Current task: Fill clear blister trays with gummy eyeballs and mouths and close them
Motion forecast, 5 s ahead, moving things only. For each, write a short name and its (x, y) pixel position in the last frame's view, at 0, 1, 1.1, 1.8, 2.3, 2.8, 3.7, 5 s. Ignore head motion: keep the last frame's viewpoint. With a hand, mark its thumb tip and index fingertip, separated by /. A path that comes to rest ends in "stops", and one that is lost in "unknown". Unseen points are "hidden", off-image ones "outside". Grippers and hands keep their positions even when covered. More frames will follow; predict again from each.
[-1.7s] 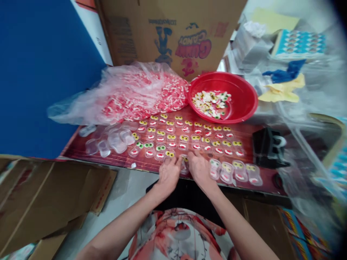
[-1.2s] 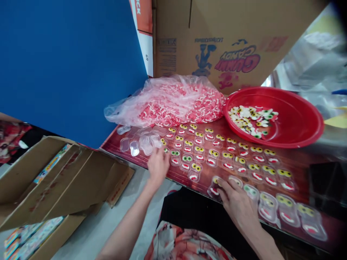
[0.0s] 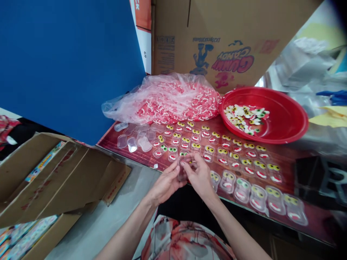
stack of clear plastic lids: (184, 169) (185, 169) (185, 169) (185, 168) (185, 169) (185, 169) (182, 170) (180, 175)
left hand: (181, 166)/(186, 158) (184, 171)/(185, 159) (184, 172)/(186, 159) (185, 171)/(186, 159) (186, 171)/(186, 157) (186, 171)/(186, 158) (184, 174)/(184, 160) (178, 179)/(185, 168)
right hand: (182, 162)/(185, 156) (182, 168)/(188, 159) (183, 168)/(189, 159) (183, 167)/(188, 159) (184, 167)/(190, 161) (182, 166)/(186, 163) (182, 169)/(180, 170) (183, 176)/(182, 179)

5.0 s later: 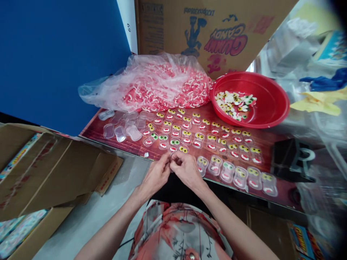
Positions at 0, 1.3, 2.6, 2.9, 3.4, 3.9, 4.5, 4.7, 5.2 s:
stack of clear plastic lids: (170, 162) (164, 174) (186, 195) (191, 198) (190, 197) (189, 195) (187, 197) (191, 198) (193, 196)
left hand: (169, 166)/(175, 155) (164, 182)/(164, 162) (183, 197)/(184, 181) (191, 200)/(188, 185) (188, 201)/(188, 186) (186, 196)/(188, 184) (184, 197)/(187, 185) (187, 200)/(191, 187) (190, 200)/(194, 188)
right hand: (173, 163)/(173, 165) (168, 176)/(168, 178) (186, 192)/(186, 193) (190, 195)/(192, 197) (192, 198)/(191, 200) (194, 196)/(194, 200) (190, 196)/(188, 198) (191, 199)/(191, 199) (194, 198)/(193, 200)

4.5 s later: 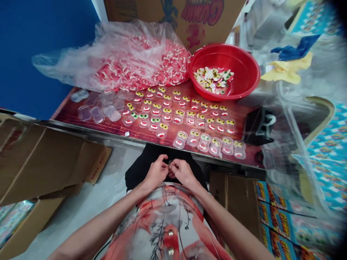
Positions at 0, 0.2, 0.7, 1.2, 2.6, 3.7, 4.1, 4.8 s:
stack of clear plastic lids: (169, 168) (172, 169) (174, 167) (175, 170) (179, 169) (177, 168) stops
left hand: (166, 169)/(169, 159) (168, 171)/(172, 159) (171, 170)/(175, 160) (172, 171)/(176, 164) (176, 172)/(180, 164) (174, 173)/(178, 164) stops
right hand: (171, 167)/(169, 169) (173, 170)/(172, 169) (175, 169)/(175, 170) (176, 169)/(176, 170) (178, 172)/(177, 170) (179, 173)/(176, 171) stops

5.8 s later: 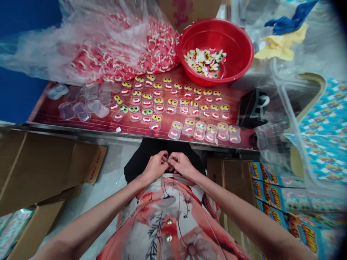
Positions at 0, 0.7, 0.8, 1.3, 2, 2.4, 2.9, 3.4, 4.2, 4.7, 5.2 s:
stack of clear plastic lids: (168, 161) (170, 161) (170, 161) (170, 161) (171, 161) (173, 161) (175, 161) (176, 165) (156, 125) (156, 123) (158, 128)
left hand: (165, 164)/(169, 154) (168, 165)/(172, 155) (168, 165)/(172, 155) (169, 164)/(173, 154) (169, 164)/(173, 155) (172, 166)/(175, 156) (175, 165)/(176, 157) (174, 166)/(174, 156) (142, 138)/(144, 138) (151, 131)/(154, 126) (151, 130)/(154, 131)
right hand: (167, 162)/(168, 164) (173, 163)/(171, 164) (173, 163)/(171, 163) (172, 163)/(172, 163) (174, 163)/(173, 163) (174, 163)/(174, 163) (175, 164)/(175, 163) (177, 161)/(176, 162) (160, 121)/(160, 116) (163, 120)/(160, 117) (161, 122)/(159, 120)

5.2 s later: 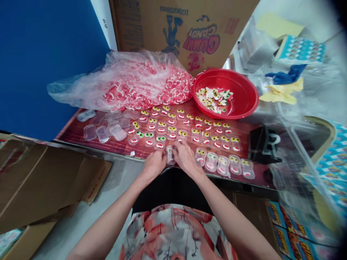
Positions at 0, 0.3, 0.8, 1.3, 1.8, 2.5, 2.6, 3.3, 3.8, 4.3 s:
stack of clear plastic lids: (170, 155) (170, 155) (172, 156) (173, 156) (173, 156) (171, 162) (171, 163) (170, 165) (169, 167) (166, 167)
clear plastic lid: hidden hidden hidden (153, 171) (162, 170) (159, 178) (159, 178) (153, 184) (152, 184) (152, 189)
left hand: (164, 157)/(166, 157) (164, 155)/(165, 156) (165, 154)/(165, 157) (157, 158)/(155, 162) (166, 157)/(166, 152) (172, 161)/(171, 148) (172, 162)/(171, 148) (169, 162)/(173, 152) (168, 163)/(172, 154) (167, 164)/(171, 162)
right hand: (174, 150)/(172, 147) (174, 148)/(172, 149) (177, 150)/(175, 148) (174, 155)/(175, 149) (177, 148)/(181, 150) (169, 155)/(171, 152) (167, 157)/(170, 154) (165, 159)/(167, 157) (163, 160)/(166, 158) (162, 161)/(164, 161)

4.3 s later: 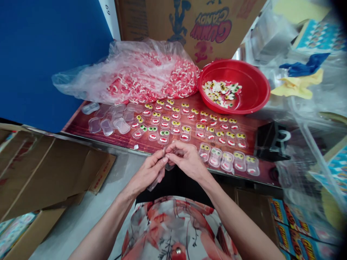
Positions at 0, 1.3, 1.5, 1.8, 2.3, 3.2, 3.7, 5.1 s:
stack of clear plastic lids: (170, 161) (171, 165) (170, 165) (170, 166) (168, 165) (157, 176) (154, 178) (162, 182)
clear plastic lid: (155, 181) (152, 182) (152, 181) (151, 181) (155, 185) (154, 197) (153, 199) (146, 192)
left hand: (171, 157)/(174, 156) (171, 163)/(172, 163) (170, 163)/(172, 164) (169, 163)/(171, 164) (171, 163)/(171, 164) (157, 184)/(158, 182) (154, 184)/(157, 181) (148, 173)/(149, 174)
right hand: (166, 155)/(167, 154) (164, 157)/(166, 158) (165, 158)/(165, 159) (167, 160)/(165, 162) (168, 159)/(165, 162) (160, 180)/(155, 179) (157, 181)/(157, 181) (163, 178)/(164, 179)

